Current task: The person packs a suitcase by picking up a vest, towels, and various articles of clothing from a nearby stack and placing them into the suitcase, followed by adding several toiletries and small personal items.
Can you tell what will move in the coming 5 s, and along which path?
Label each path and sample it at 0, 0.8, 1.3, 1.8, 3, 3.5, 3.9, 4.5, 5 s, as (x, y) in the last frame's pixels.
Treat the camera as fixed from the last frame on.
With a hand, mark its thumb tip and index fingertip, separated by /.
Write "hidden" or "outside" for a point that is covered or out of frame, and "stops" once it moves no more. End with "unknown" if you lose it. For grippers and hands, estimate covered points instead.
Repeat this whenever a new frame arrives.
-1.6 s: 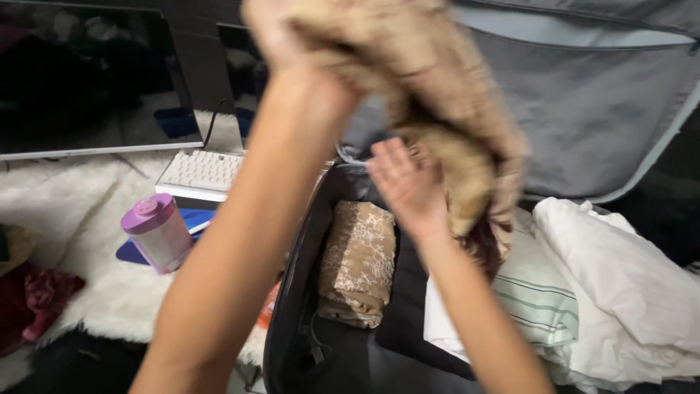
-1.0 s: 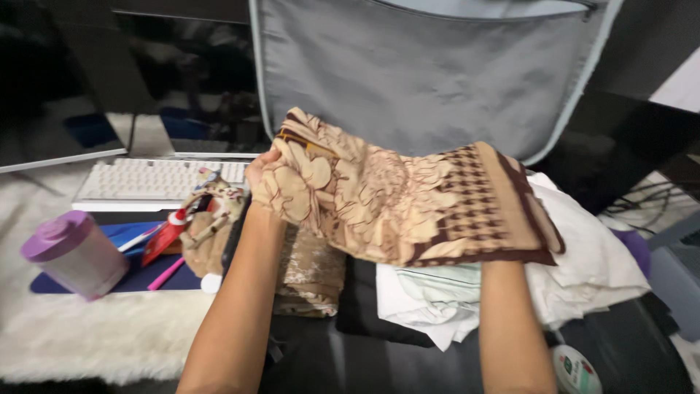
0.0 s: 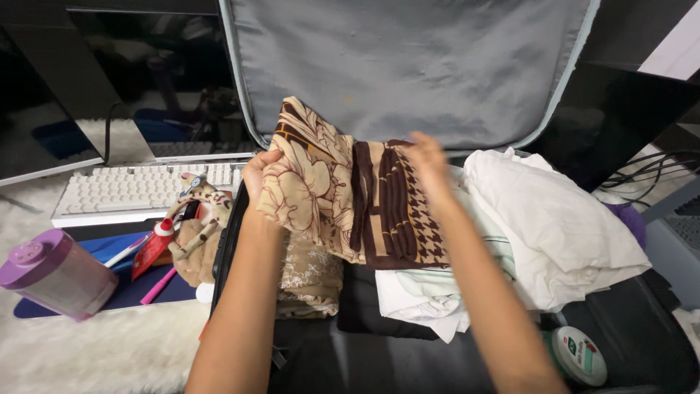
beige and brown patterned scarf: (355, 197) (447, 190) (437, 217) (435, 199) (450, 210) (474, 200) (436, 203) (430, 205) (410, 202)
left hand: (275, 150)/(299, 130) (371, 137)/(404, 124) (394, 185)/(414, 184) (377, 173)/(403, 180) (385, 202)/(369, 168) (380, 196)/(371, 165) (376, 179)/(373, 173) (379, 189)/(375, 172) (398, 201)/(385, 166)
right hand: (404, 154)/(410, 137) (521, 161)/(504, 128) (418, 189)/(415, 166) (393, 208)/(383, 160) (487, 209)/(485, 183) (545, 131)/(534, 147) (374, 219)/(384, 180) (479, 205)/(493, 174) (414, 197)/(398, 156)

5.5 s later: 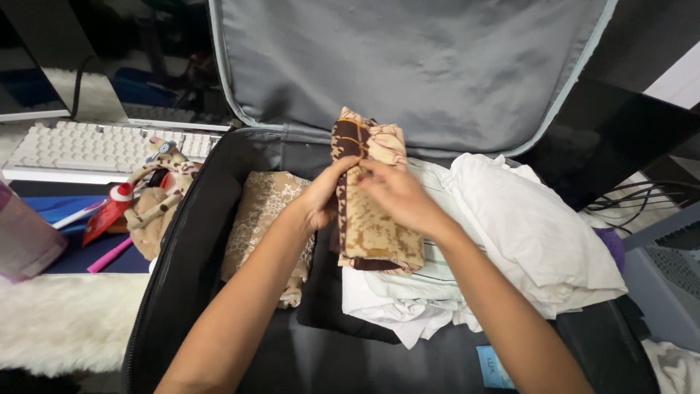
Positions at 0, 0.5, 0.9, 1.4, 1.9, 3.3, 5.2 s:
beige and brown patterned scarf: (377, 202) (283, 185) (280, 217) (274, 218) (276, 217) (261, 216) (261, 216)
left hand: (356, 154)/(373, 170) (271, 136)/(295, 151) (264, 176)/(266, 172) (257, 187)/(242, 183) (242, 187)/(240, 186) (183, 186)/(183, 149) outside
right hand: (361, 186)/(369, 155) (304, 186)/(318, 133) (293, 205)/(299, 168) (277, 212)/(283, 185) (248, 198)/(261, 176) (188, 171)/(188, 156) outside

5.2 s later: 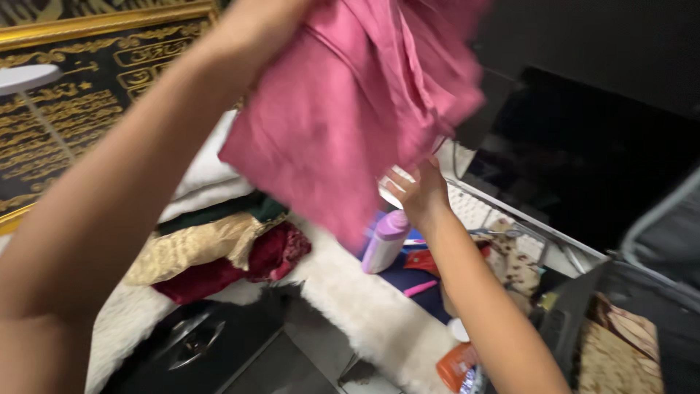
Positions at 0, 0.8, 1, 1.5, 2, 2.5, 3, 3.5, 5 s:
folded pink garment: (355, 109) (644, 312) (699, 340) outside outside outside outside outside outside
left hand: (346, 9)/(354, 17) (550, 271)/(550, 217) (613, 378)/(640, 284) outside outside outside outside outside outside
right hand: (388, 157)/(383, 143) (611, 292)/(578, 258) (626, 297)/(589, 257) (660, 326)/(610, 268) outside outside outside outside outside

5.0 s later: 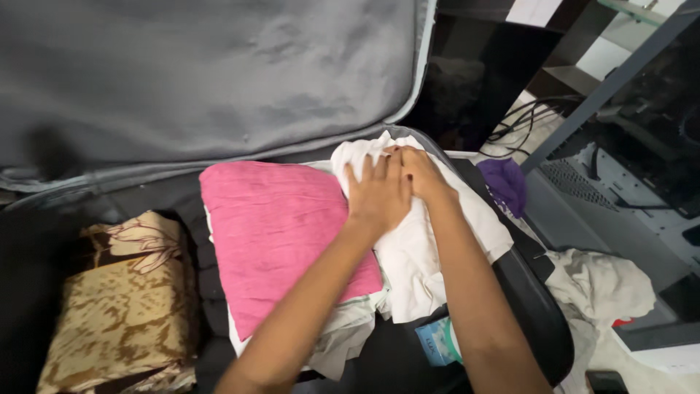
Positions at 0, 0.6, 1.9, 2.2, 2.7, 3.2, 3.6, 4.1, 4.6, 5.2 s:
folded pink garment: (284, 241) (284, 241) (284, 241) (284, 241) (284, 241) (284, 241) (277, 232) (270, 233) (262, 244) (272, 242)
folded white garment: (421, 219) (417, 227) (408, 225) (405, 220) (409, 225) (404, 227) (404, 219) (404, 214) (415, 216) (417, 215)
left hand: (408, 181)/(396, 147) (414, 199)/(385, 161) (401, 227)/(379, 178) (402, 227)/(382, 178) (401, 228)/(384, 180) (378, 264)/(372, 204) (358, 266)/(345, 224) (343, 235)/(346, 222) (322, 248)/(336, 230) (351, 245)/(344, 238)
right hand: (393, 166)/(387, 152) (379, 173)/(379, 174) (397, 210)/(396, 183) (398, 213)/(397, 183) (397, 214)/(400, 182) (396, 248)/(399, 176) (404, 281)/(399, 183) (398, 235)/(391, 172) (369, 230)/(355, 227) (363, 242)/(353, 222)

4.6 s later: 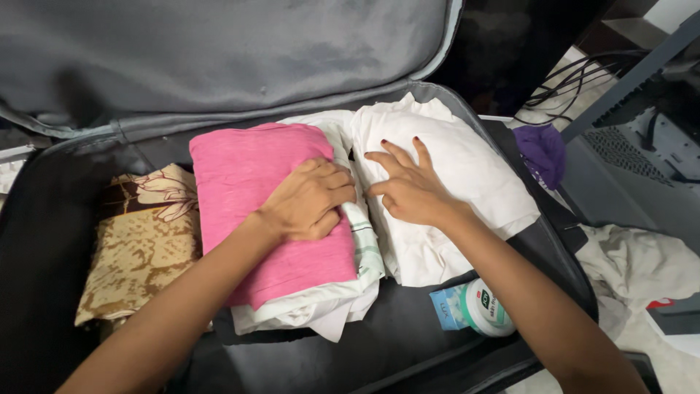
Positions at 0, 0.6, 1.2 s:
left hand: (337, 217)/(353, 199) (367, 215)/(360, 208) (370, 201)/(367, 174)
right hand: (388, 200)/(374, 197) (381, 213)/(371, 191) (389, 219)/(377, 200)

